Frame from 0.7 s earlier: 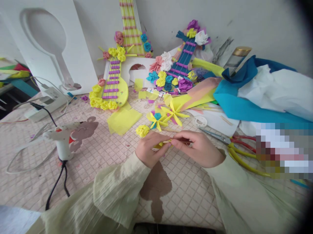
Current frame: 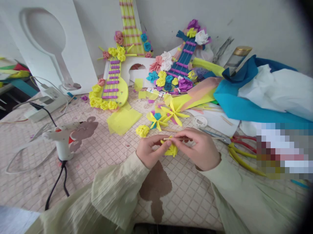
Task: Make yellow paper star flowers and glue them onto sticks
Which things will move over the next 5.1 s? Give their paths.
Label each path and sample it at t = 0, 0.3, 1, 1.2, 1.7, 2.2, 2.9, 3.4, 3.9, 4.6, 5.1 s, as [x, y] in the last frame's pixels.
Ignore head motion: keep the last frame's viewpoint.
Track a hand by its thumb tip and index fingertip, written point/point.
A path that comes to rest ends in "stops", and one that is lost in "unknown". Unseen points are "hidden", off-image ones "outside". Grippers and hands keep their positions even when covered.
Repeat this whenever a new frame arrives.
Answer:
left hand: [171, 143]/[173, 139] [170, 141]/[171, 140] [168, 141]/[170, 136] [169, 142]/[169, 139] [168, 142]/[169, 138] [168, 142]/[169, 139] [169, 142]/[168, 137] [168, 143]/[170, 140] [168, 143]/[166, 140] [172, 147]/[167, 139] [174, 150]/[170, 146]

